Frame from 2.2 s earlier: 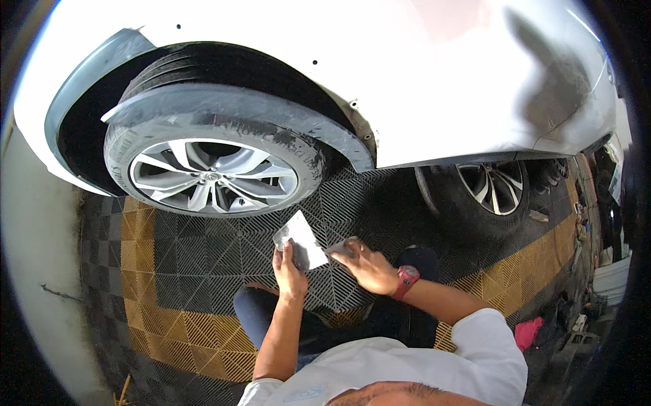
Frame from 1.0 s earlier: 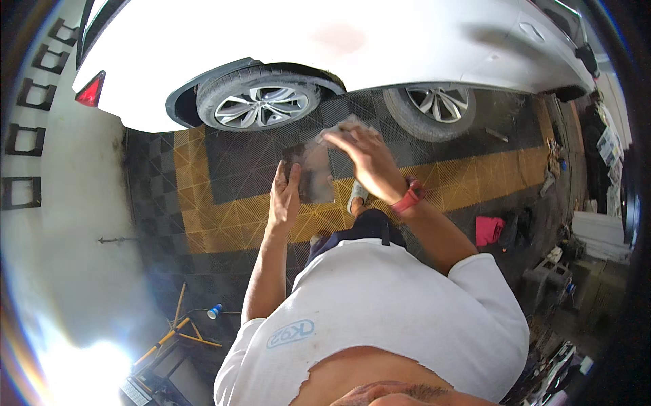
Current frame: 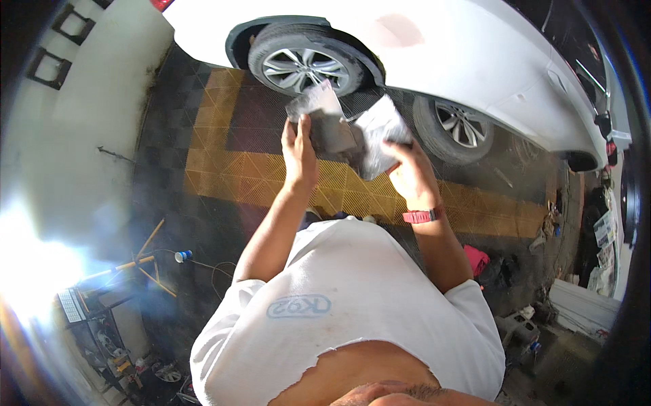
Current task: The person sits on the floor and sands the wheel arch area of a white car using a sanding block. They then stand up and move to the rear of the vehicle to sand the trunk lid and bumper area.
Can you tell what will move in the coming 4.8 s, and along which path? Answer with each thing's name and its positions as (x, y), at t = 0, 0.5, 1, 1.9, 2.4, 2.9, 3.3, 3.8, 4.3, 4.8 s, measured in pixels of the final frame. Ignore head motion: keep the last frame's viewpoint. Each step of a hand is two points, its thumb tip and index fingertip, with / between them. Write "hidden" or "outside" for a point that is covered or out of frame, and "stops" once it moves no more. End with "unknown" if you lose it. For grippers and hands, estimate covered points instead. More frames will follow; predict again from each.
metal putty spreader: (319, 117) (381, 177) (268, 154) (141, 162) (118, 167) (119, 167) (118, 168) (121, 152) (124, 92) (145, 51)
metal putty spreader: (379, 136) (419, 148) (285, 119) (200, 113) (159, 93) (198, 115) (232, 135) (185, 114) (136, 73) (152, 43)
left hand: (303, 114)/(303, 110) (368, 154)/(371, 147) (250, 153)/(244, 151) (132, 168)/(137, 165) (110, 174)/(114, 172) (108, 170)/(113, 170) (107, 169)/(115, 170) (111, 151)/(119, 155) (116, 92)/(116, 96) (138, 51)/(142, 52)
right hand: (375, 150)/(371, 126) (425, 142)/(416, 129) (293, 141)/(270, 135) (203, 118)/(196, 109) (164, 95)/(158, 91) (267, 124)/(260, 115) (237, 139)/(235, 133) (189, 117)/(182, 108) (141, 81)/(124, 85) (155, 48)/(146, 45)

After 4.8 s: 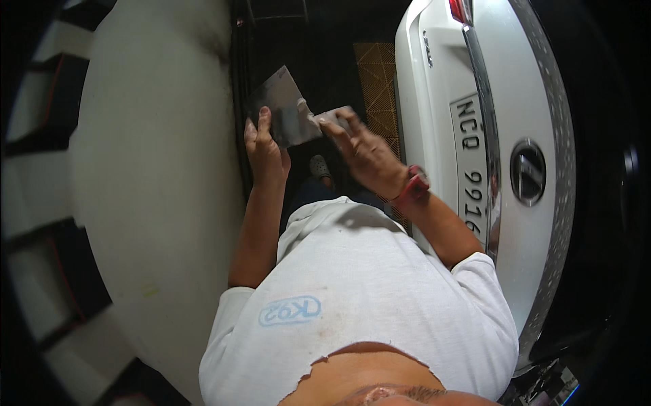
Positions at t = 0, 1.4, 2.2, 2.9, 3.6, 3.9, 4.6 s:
metal putty spreader: (283, 109) outside stops
metal putty spreader: (336, 123) hidden (443, 5) (434, 9) (436, 7) (442, 12) (437, 15)
left hand: (264, 109)/(264, 102) outside outside stops

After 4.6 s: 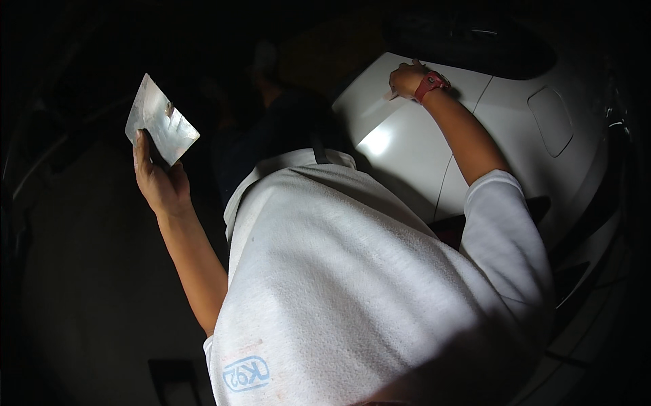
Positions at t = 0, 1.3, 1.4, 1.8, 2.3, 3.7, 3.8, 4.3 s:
metal putty spreader: (161, 122) (159, 120) (158, 120) (160, 122) (161, 119) (157, 123) (158, 121) (234, 232)
metal putty spreader: (395, 89) (405, 82) (410, 74) (409, 80) (416, 71) (194, 187) (199, 193) (274, 247)
left hand: (138, 136)/(146, 124) (137, 134)/(146, 123) (137, 134)/(145, 122) (138, 136)/(147, 123) (137, 133)/(146, 120) (145, 127)/(157, 110) (139, 127)/(151, 109) (242, 233)/(250, 221)
right hand: (405, 87)/(400, 85) (413, 80)/(406, 81) (418, 71)/(410, 71) (419, 77)/(410, 79) (424, 66)/(425, 67) (203, 195)/(207, 171) (197, 205)/(203, 175) (281, 256)/(292, 240)

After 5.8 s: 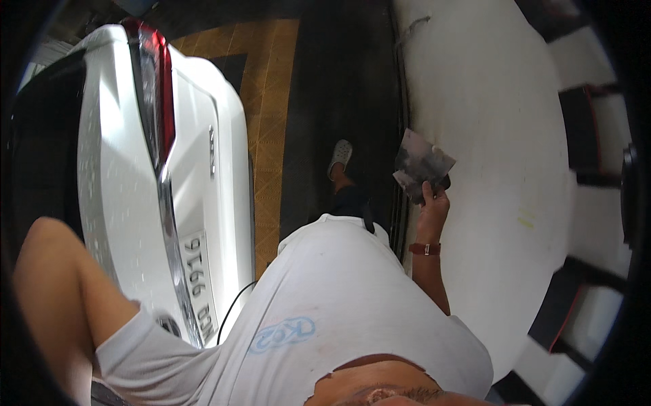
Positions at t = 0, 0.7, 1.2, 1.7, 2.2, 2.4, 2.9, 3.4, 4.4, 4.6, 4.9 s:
metal putty spreader: (425, 158) outside outside outside outside outside outside outside (81, 15) hidden hidden
metal putty spreader: (413, 184) outside outside outside outside outside outside outside outside outside (114, 12)
right hand: (426, 182)/(426, 180) outside outside outside outside outside outside outside outside outside/(132, 0) (116, 12)/(109, 14)

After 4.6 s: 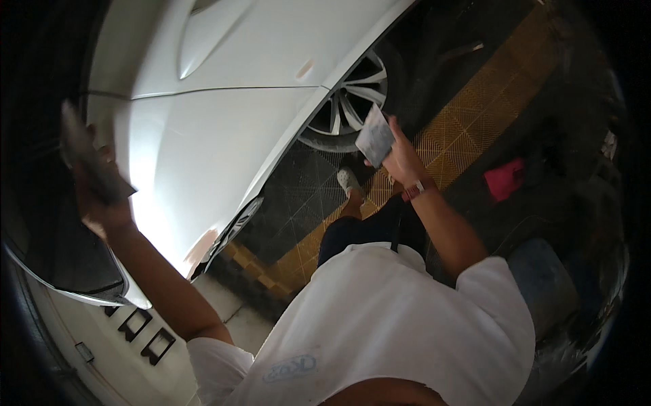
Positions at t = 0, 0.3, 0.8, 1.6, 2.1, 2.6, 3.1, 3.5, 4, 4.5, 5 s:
metal putty spreader: (94, 154) (84, 179) (73, 202) (70, 201) (80, 180) (78, 184) (78, 185) (73, 196) (82, 183) stops
metal putty spreader: (374, 136) (335, 82) (318, 82) (320, 80) (323, 84) (308, 93) (311, 86) (324, 79) (311, 92) (305, 92) (311, 82)
left hand: (81, 171)/(81, 142) (55, 173)/(65, 137) (48, 176)/(56, 153) (53, 178)/(53, 154) (61, 156)/(62, 133) (61, 154)/(60, 130) (62, 158)/(58, 133) (55, 168)/(54, 152) (63, 161)/(68, 137) (62, 156)/(71, 138) (60, 158)/(73, 139)
right hand: (393, 117)/(374, 118) (322, 106)/(316, 86) (302, 101)/(305, 79) (307, 89)/(311, 73) (311, 95)/(313, 77) (297, 111)/(298, 89) (294, 99)/(301, 79) (314, 92)/(318, 71) (300, 106)/(303, 85) (290, 108)/(296, 87) (300, 93)/(305, 74)

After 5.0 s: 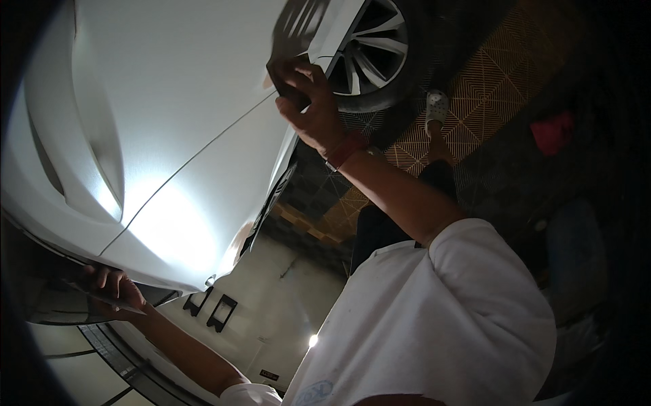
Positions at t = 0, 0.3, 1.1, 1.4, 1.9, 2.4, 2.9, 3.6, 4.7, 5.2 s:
metal putty spreader: (108, 298) (106, 290) (320, 259) (356, 298) (408, 301) (611, 276) hidden hidden hidden hidden
metal putty spreader: (289, 81) (293, 100) (351, 313) (395, 318) (423, 345) (590, 318) hidden hidden hidden hidden
left hand: (84, 286)/(83, 274) (84, 279)/(82, 256) (309, 269)/(305, 244) (348, 306)/(339, 283) (396, 319)/(390, 282) unknown
right hand: (278, 103)/(277, 72) (285, 121)/(282, 92) (368, 311)/(335, 325) (397, 314)/(370, 317) (424, 335)/(400, 353) (582, 330)/(603, 304) unknown

